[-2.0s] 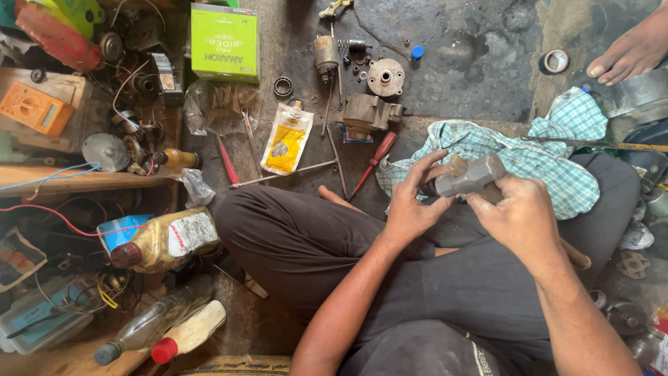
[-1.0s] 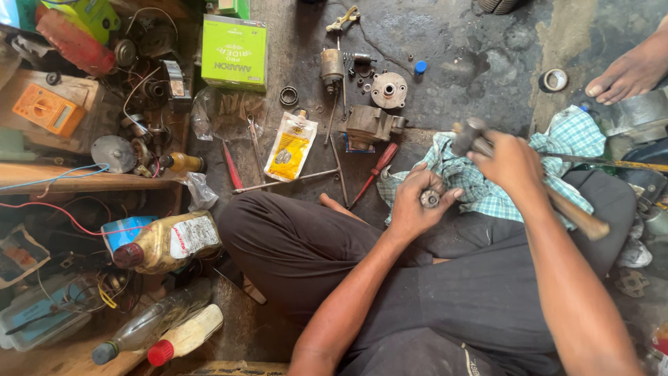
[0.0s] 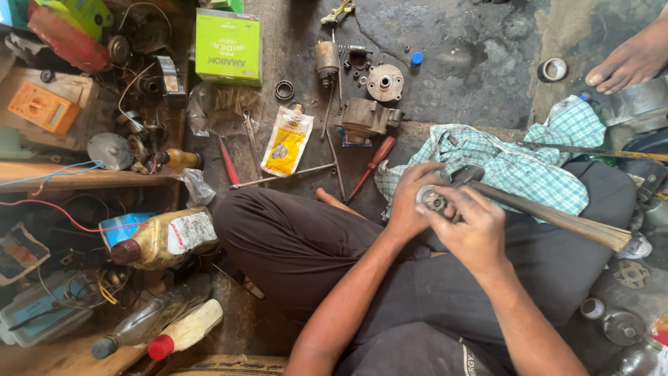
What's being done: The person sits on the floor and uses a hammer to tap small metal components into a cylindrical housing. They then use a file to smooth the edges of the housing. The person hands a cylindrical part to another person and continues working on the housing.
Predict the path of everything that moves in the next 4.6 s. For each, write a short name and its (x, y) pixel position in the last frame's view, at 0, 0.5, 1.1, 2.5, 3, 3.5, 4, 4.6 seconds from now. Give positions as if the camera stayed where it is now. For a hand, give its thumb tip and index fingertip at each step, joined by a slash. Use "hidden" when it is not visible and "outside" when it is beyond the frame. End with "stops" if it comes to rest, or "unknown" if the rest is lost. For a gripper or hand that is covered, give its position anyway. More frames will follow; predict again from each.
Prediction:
hammer with wooden handle: (538, 211) (538, 211) (538, 211) (552, 224) (484, 257) (517, 256) outside (548, 257)
cylindrical motor armature with pinion gear: (432, 201) (417, 214) (420, 214) (418, 197) (422, 212) (436, 228) (447, 223) (443, 230)
left hand: (452, 205)/(444, 184) (456, 213)/(435, 208) (449, 210)/(426, 207) (443, 190)/(425, 194) (447, 206)/(429, 209) (460, 221)/(449, 213) (460, 224)/(449, 212) (460, 237)/(450, 224)
right hand: (426, 210)/(437, 191) (455, 148)/(453, 132) (491, 191)/(502, 186) (488, 191)/(479, 164) (465, 275)/(489, 269) (511, 270)/(533, 273) (517, 284)/(543, 274) (524, 281)/(545, 271)

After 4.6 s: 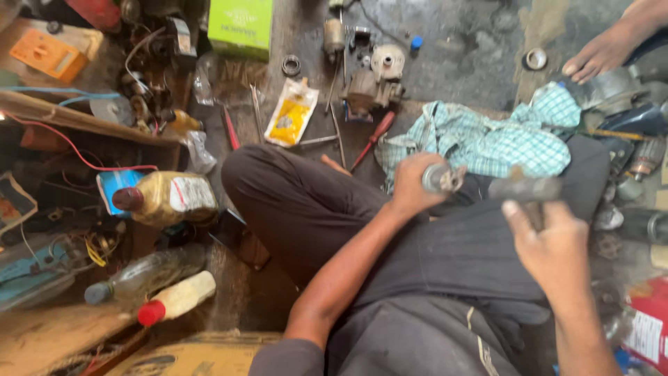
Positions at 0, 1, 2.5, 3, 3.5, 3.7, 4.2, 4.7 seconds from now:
hammer with wooden handle: (530, 204) (475, 247) (475, 247) (475, 247) (475, 247) (475, 247) (475, 247) (489, 247)
cylindrical motor armature with pinion gear: (439, 179) (502, 222) (389, 150) (395, 163) (408, 171) (410, 172) (412, 173) (414, 167)
small metal socket: hidden hidden (469, 145) (459, 153) (445, 164) (433, 167) (425, 161) (433, 162)
left hand: (454, 185)/(445, 172) (548, 218)/(522, 204) (428, 153)/(410, 155) (426, 149)/(407, 155) (431, 161)/(415, 162) (431, 162)/(415, 163) (432, 174)/(417, 165) (442, 173)/(422, 165)
right hand: (513, 212)/(530, 205) (452, 223)/(457, 179) (465, 149)/(464, 142) (446, 162)/(452, 158) (451, 171)/(454, 156) (437, 178)/(441, 155) (428, 173)/(427, 154) (467, 251)/(487, 218)

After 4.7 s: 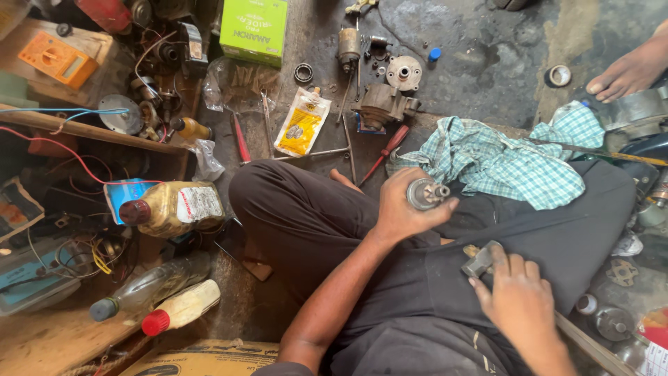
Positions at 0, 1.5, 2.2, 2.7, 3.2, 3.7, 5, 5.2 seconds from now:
hammer with wooden handle: (496, 274) (610, 272) (510, 257) (497, 289) stops
cylindrical motor armature with pinion gear: (423, 194) (442, 208) (455, 210) (448, 217) (456, 229) (485, 282) (464, 238) (481, 233)
small metal socket: (443, 191) (468, 220) (472, 224) (475, 227) (611, 252) hidden hidden hidden
left hand: (452, 203)/(431, 193) (467, 217)/(444, 200) (471, 214)/(458, 190) (468, 225)/(456, 207) (470, 236)/(473, 217) (530, 300)/(517, 283) (469, 171)/(473, 191) (440, 179)/(425, 125)
right hand: (474, 280)/(496, 247) (561, 283)/(619, 264) (495, 265)/(526, 231) (517, 258)/(532, 234) (598, 245)/(605, 241) (461, 263)/(474, 238) (459, 270)/(451, 252) (486, 231)/(465, 242)

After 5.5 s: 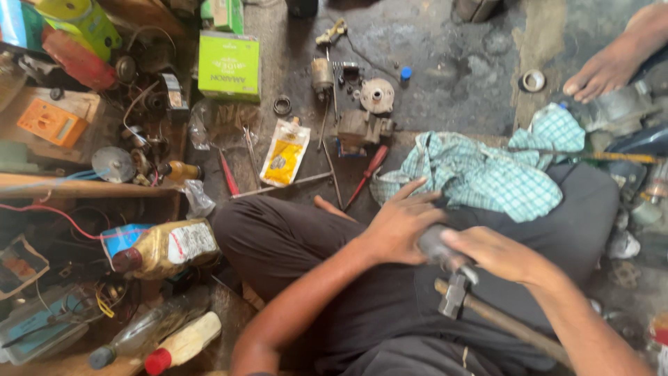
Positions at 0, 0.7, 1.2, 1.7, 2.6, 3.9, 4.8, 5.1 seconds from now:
cylindrical motor armature with pinion gear: (444, 249) (372, 188) (385, 179) (405, 193) (471, 200) (453, 175) (518, 195) (530, 179)
teal checked cloth: (488, 172) (488, 172) (473, 159) (474, 163) (514, 128) stops
left hand: (432, 256)/(448, 220) (371, 189)/(390, 199) (402, 203)/(405, 182) (417, 210)/(412, 187) (437, 170)/(444, 139) (482, 183)/(472, 178) (523, 246)/(544, 169) (504, 219)/(535, 168)
right hand: (453, 234)/(462, 260) (454, 167)/(461, 146) (462, 183)/(483, 181) (468, 165)/(484, 159) (459, 240)/(460, 208) outside (478, 216)/(492, 175) (492, 221)/(483, 184)

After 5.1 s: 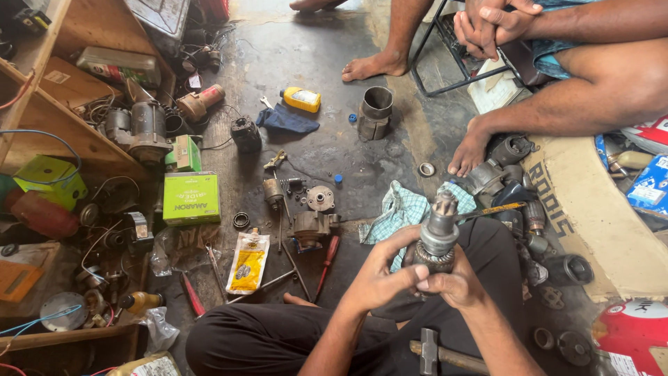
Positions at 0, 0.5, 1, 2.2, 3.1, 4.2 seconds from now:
cylindrical motor armature with pinion gear: (436, 242) (427, 236) (390, 227) (460, 149) (494, 10) outside
teal checked cloth: (405, 212) (405, 212) (405, 212) (392, 220) (399, 218) (385, 219)
left hand: (424, 272)/(434, 234) (429, 272)/(431, 221) (411, 243)/(419, 240) (402, 238)/(378, 206) (388, 216)/(372, 217) (377, 217)/(374, 202)
right hand: (427, 282)/(413, 256) (438, 278)/(414, 253) (420, 254)/(422, 233) (452, 205)/(446, 180) (467, 97)/(469, 76) (388, 237)/(389, 197)

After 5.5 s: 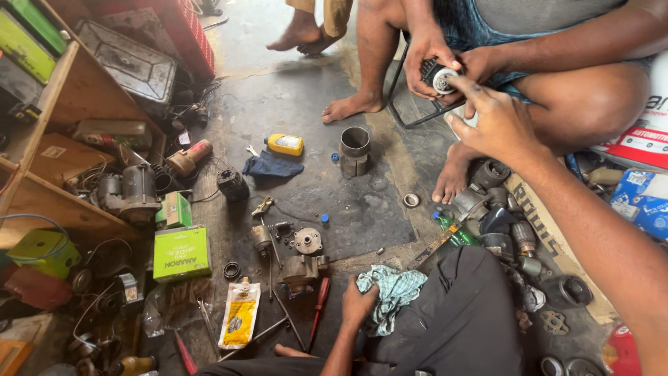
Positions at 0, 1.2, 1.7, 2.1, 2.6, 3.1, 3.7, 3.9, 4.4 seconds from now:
teal checked cloth: (392, 292) (391, 300) (386, 293) (362, 290) (413, 354) (436, 243) (437, 254) (438, 252) (431, 249)
flat yellow-tipped hacksaw blade: (435, 244) hidden hidden (419, 218) (412, 215) stops
cast metal starter housing: (303, 269) (303, 269) (303, 269) (303, 269) (303, 269) (313, 284) (252, 266) (231, 268) (249, 263)
left hand: (376, 286)/(358, 275) (373, 287)/(373, 274) (356, 283)/(356, 272) (342, 279)/(343, 273) (337, 282)/(364, 255) (333, 289)/(287, 280) (270, 267)/(222, 270) (246, 272)/(209, 267) (267, 271)/(221, 266)
right hand: (451, 119)/(451, 78) (437, 207)/(440, 196) (444, 287)/(441, 270) (448, 259)/(444, 243) (420, 366)/(411, 334) (435, 283)/(429, 253) (425, 293)/(420, 267) (428, 285)/(428, 265) (410, 294)/(408, 279)

